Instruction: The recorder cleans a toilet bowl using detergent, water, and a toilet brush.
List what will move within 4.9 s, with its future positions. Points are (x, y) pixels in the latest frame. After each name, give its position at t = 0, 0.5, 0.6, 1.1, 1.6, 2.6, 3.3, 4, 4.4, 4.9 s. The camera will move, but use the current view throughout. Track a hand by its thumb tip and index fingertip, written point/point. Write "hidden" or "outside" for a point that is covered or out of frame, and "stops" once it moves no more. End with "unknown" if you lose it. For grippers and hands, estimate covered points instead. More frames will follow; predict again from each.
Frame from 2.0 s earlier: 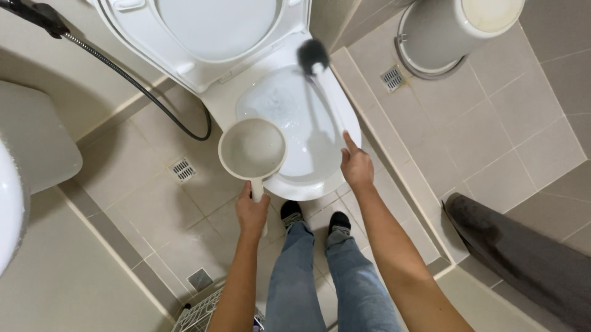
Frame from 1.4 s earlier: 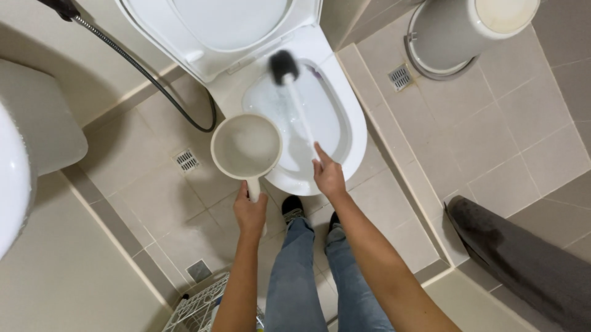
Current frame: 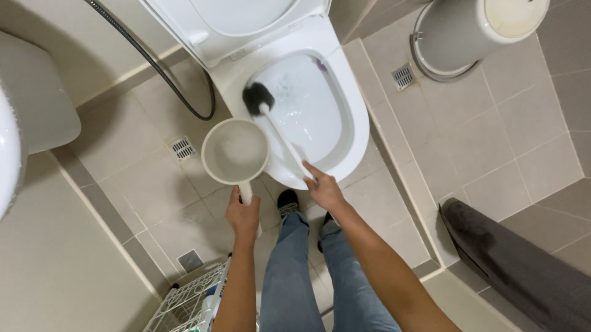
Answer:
beige plastic water dipper: (236, 155) (241, 155) (242, 155) (248, 157) (251, 158) (254, 154) (246, 155) stops
white toilet brush with black bristles: (284, 140) (374, 180) (374, 156) (358, 143) (348, 143) (324, 183) (321, 183) (304, 155) (305, 167) (301, 159)
right hand: (307, 180)/(302, 163) (408, 210)/(398, 194) (406, 185)/(395, 170) (384, 166)/(372, 153) (367, 172)/(365, 162) (348, 218)/(344, 200) (340, 221)/(338, 205) (319, 189)/(317, 172) (328, 209)/(322, 189) (323, 197)/(317, 179)

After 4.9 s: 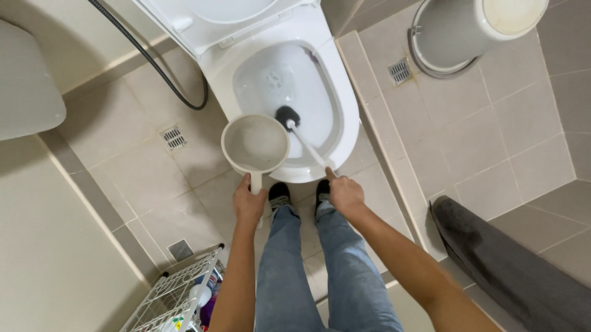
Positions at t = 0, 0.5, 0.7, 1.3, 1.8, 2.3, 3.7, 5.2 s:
white toilet brush with black bristles: (312, 150) (315, 148) (333, 122) (309, 145) (289, 121) (314, 154) (323, 128) (335, 114)
right hand: (334, 188)/(328, 171) (340, 184)/(333, 168) (357, 156)/(352, 141) (327, 177)/(326, 162) (307, 155)/(304, 140) (343, 187)/(338, 173) (359, 155)/(346, 141) (371, 147)/(357, 129)

